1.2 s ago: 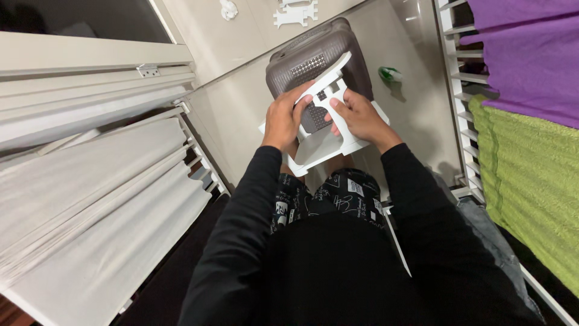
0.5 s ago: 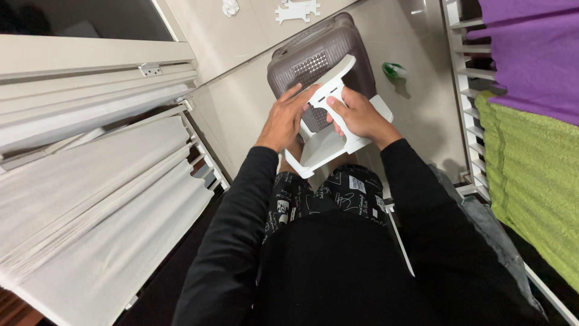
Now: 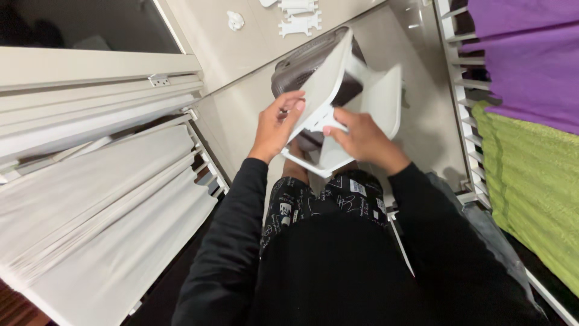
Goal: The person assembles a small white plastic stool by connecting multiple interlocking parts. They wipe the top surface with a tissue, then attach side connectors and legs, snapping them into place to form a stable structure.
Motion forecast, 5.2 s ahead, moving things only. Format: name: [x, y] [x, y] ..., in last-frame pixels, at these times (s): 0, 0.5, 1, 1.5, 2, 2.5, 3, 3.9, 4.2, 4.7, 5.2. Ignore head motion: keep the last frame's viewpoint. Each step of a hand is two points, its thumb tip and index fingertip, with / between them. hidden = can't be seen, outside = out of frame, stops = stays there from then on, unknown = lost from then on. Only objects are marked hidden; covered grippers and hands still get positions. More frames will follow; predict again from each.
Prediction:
white plastic stool assembly: [342, 107] [331, 93] [331, 111] [324, 61] [329, 90] [327, 84] [328, 84] [330, 84] [329, 85] [326, 108] [323, 108]
left hand: [302, 108]/[303, 93] [308, 104]/[296, 85] [305, 91]/[294, 69] [287, 118]/[281, 99] [301, 139]/[286, 114] [294, 140]/[287, 116] [291, 139]/[285, 114] [297, 141]/[288, 114] [299, 140]/[289, 115] [296, 98]/[276, 76] [291, 90]/[279, 59]
right hand: [328, 131]/[329, 122] [329, 153]/[320, 143] [353, 84]/[387, 48] [348, 118]/[370, 91] [342, 149]/[370, 119] [305, 120]/[307, 110] [310, 120]/[310, 111] [309, 121]/[310, 113] [310, 122]/[310, 114] [310, 118]/[313, 108] [296, 81]/[302, 62]

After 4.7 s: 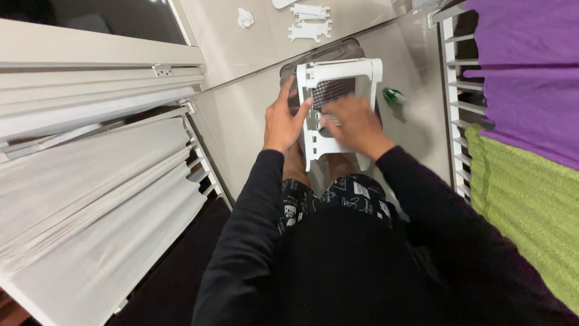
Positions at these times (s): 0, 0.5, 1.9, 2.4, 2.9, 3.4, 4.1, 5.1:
white plastic stool assembly: [339, 113] [336, 114] [338, 111] [337, 110] [338, 114] [333, 118] [317, 126] [317, 108]
left hand: [310, 100]/[291, 76] [305, 92]/[296, 60] [304, 95]/[290, 66] [306, 93]/[293, 72] [311, 98]/[301, 73] [322, 99]/[314, 75] [310, 108]/[312, 87] [260, 89]/[248, 81]
right hand: [323, 122]/[326, 112] [312, 84]/[318, 64] [311, 88]/[317, 67] [312, 87]/[317, 59] [316, 85]/[316, 67] [339, 80]/[325, 62] [332, 103]/[330, 86] [367, 95]/[361, 74]

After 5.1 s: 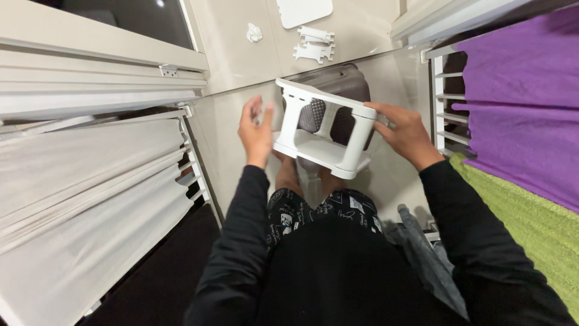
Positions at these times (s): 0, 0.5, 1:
white plastic stool assembly: [324, 129] [339, 135] [345, 131]
left hand: [271, 105]/[259, 96] [302, 124]/[298, 92] [311, 121]/[313, 107]
right hand: [371, 122]/[368, 102] [389, 121]/[386, 105] [372, 117]/[368, 94]

